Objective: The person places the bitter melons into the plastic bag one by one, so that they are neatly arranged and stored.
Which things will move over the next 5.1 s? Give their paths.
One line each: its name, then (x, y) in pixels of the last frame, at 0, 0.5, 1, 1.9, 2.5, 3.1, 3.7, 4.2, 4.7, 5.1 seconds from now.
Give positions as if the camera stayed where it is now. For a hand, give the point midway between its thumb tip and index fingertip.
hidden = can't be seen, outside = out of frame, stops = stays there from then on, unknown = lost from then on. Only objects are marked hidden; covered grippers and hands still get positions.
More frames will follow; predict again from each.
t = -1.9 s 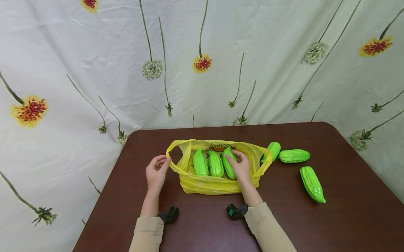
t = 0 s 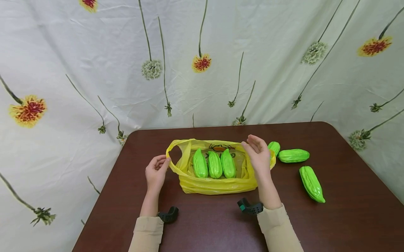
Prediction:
green bitter melon: (311, 183) (311, 183) (311, 183) (311, 183) (311, 183) (312, 183) (310, 172) (297, 162) (277, 159) (261, 158)
right hand: (238, 139) (257, 136) (283, 137) (312, 154) (307, 162) (306, 162) (309, 149) (295, 141) (274, 137) (259, 136)

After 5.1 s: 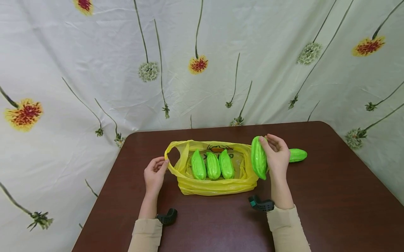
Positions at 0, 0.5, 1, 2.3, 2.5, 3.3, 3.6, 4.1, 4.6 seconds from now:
green bitter melon: (259, 157) (245, 160) (240, 163) stops
right hand: (256, 136) (239, 140) (233, 143) (248, 136) (260, 134) (289, 142) (290, 146) (289, 149) (286, 151)

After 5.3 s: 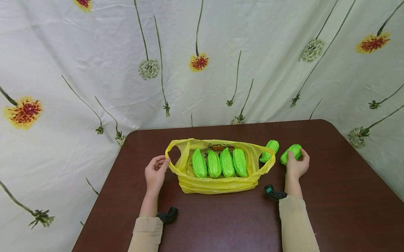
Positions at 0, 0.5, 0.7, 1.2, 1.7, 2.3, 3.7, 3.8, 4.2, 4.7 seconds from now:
green bitter melon: (291, 154) (292, 153) (292, 152) (295, 145) (287, 136) (261, 135) (213, 152) (211, 153) (209, 158) (207, 161)
right hand: (288, 150) (289, 149) (290, 148) (293, 142) (284, 133) (258, 132) (207, 147) (205, 148) (202, 152) (200, 154)

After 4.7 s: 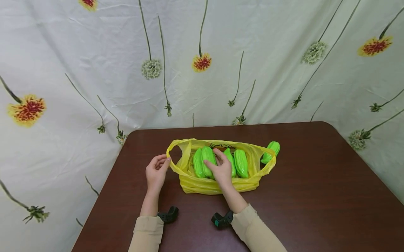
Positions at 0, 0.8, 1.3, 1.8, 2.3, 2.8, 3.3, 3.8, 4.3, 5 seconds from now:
right hand: (202, 154) (209, 148) (224, 140) (244, 134) (273, 131) (288, 135) (283, 142) (274, 144) (270, 147) (269, 149)

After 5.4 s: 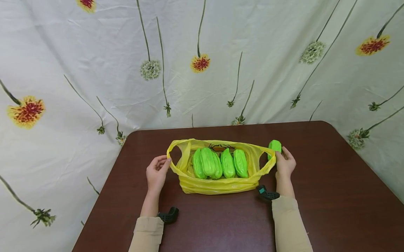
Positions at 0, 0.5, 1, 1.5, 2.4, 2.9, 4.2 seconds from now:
green bitter melon: (275, 150) (281, 149) (285, 142) (281, 137) (246, 141) (232, 148) (220, 159)
right hand: (271, 149) (278, 145) (284, 139) (280, 133) (245, 135) (229, 141) (215, 150)

